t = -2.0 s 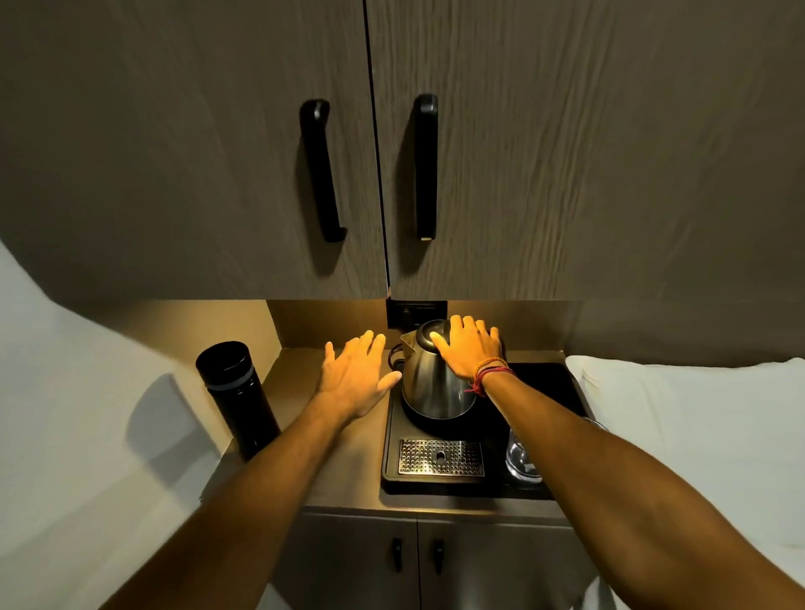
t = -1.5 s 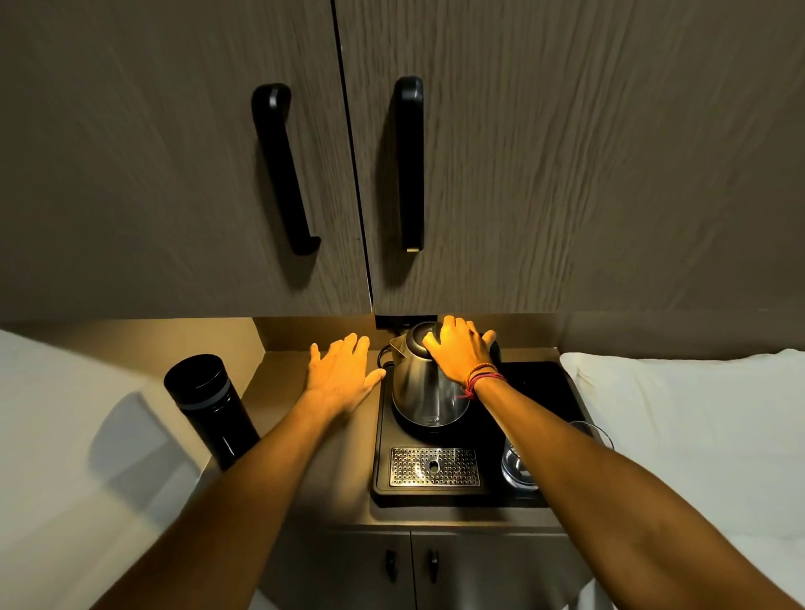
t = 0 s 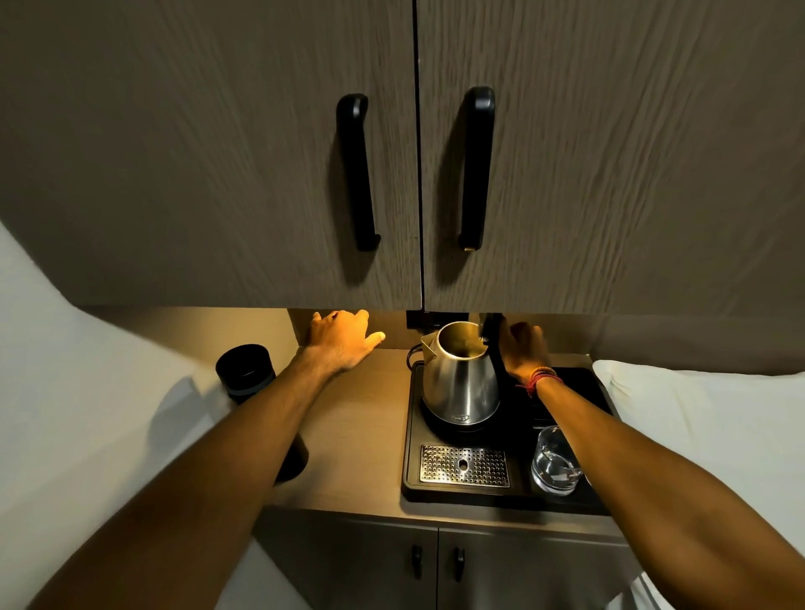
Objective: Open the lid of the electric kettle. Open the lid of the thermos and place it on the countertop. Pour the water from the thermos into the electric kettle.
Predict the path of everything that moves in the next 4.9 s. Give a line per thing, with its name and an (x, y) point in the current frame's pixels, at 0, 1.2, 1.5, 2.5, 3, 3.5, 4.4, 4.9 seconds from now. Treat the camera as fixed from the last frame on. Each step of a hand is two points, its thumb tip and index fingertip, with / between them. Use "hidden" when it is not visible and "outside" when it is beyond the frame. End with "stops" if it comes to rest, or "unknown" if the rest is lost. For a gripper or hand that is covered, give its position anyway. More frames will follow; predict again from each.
stainless steel electric kettle: (459, 379) (338, 399) stops
round black thermos cap: (244, 366) (252, 361) (250, 360) (357, 466) (350, 467) stops
left hand: (379, 330)/(361, 323) (275, 384)/(268, 343) (271, 383)/(250, 347) (369, 487)/(352, 439) (315, 382)/(281, 355) (291, 408)/(248, 384) (308, 379)/(274, 356) (311, 390)/(277, 360)
right hand: (500, 312)/(504, 354) (361, 342)/(376, 365) (362, 356)/(368, 348) (370, 369)/(361, 334) (371, 374)/(362, 332) (368, 370)/(360, 334) stops

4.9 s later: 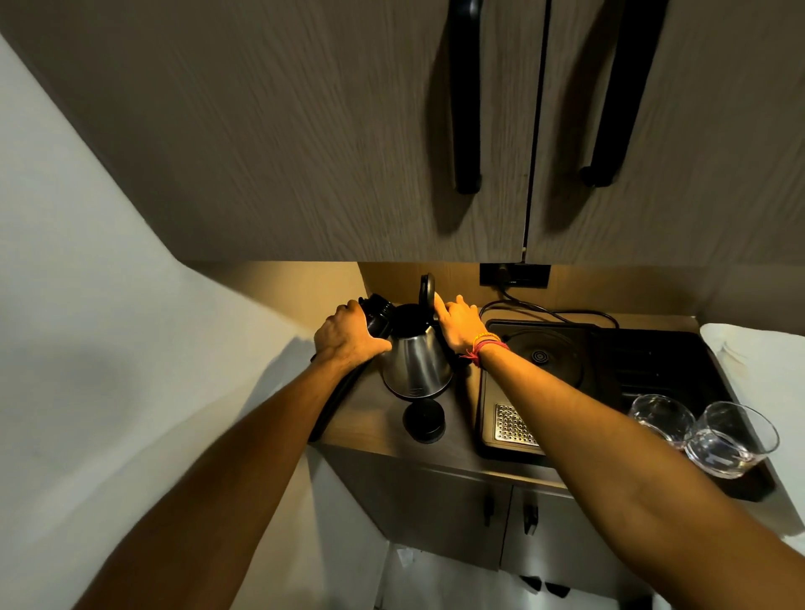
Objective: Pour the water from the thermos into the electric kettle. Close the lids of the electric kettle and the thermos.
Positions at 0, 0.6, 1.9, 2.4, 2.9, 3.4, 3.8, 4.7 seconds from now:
black thermos bottle: (348, 365) (354, 335) (351, 330) (347, 355) (343, 350) (353, 365) stops
left hand: (388, 346)/(354, 316) (380, 352)/(355, 317) (373, 353)/(353, 314) (385, 340)/(353, 307) (365, 333)/(328, 313) (374, 354)/(341, 336) (364, 415)/(343, 416) (446, 426)/(428, 390)
right hand: (443, 326)/(439, 290) (440, 325)/(438, 291) (441, 324)/(438, 291) (440, 325)/(440, 291) (441, 326)/(439, 290) (436, 330)/(427, 296) (399, 316)/(428, 316) (392, 331)/(392, 306)

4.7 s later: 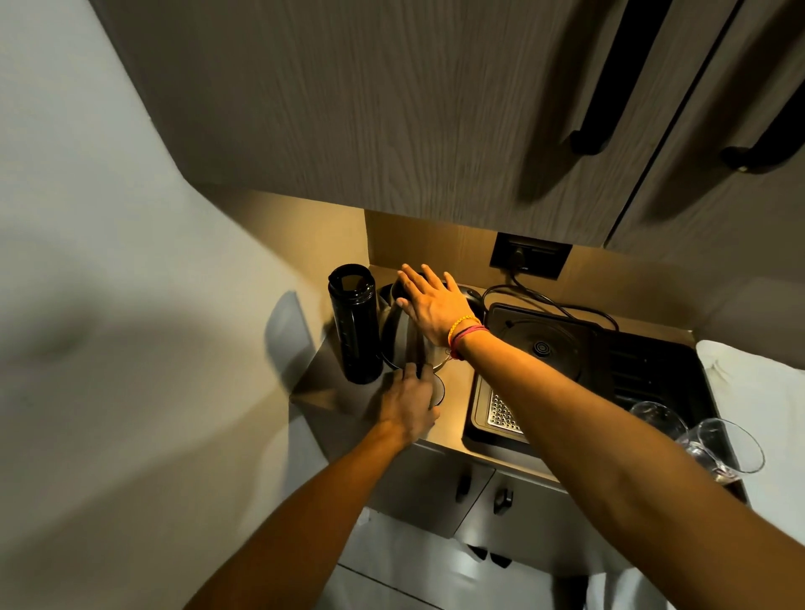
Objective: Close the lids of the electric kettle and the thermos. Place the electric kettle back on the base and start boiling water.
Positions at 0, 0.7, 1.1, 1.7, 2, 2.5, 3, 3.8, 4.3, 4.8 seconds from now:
stainless steel electric kettle: (411, 330) (417, 330) (417, 330) (423, 331) (428, 331) (467, 306) (551, 325) (561, 335) (568, 340) (568, 340)
round black thermos cap: (425, 390) (355, 265) (354, 269) stops
left hand: (441, 404)/(427, 366) (369, 283)/(355, 247) (355, 290)/(368, 251) (434, 325)/(435, 279) (433, 339)/(420, 272) (479, 307)/(459, 253) (571, 331)/(553, 274) (581, 331)/(565, 266) (568, 326)/(566, 274) (581, 329)/(579, 269)
right hand: (402, 300)/(404, 273) (422, 329)/(436, 273) (452, 322)/(461, 279) (457, 310)/(458, 296) (468, 309)/(466, 295) (516, 279)/(513, 265) (612, 305)/(610, 290) (630, 322)/(652, 286) (642, 345)/(657, 297) (643, 362)/(660, 297)

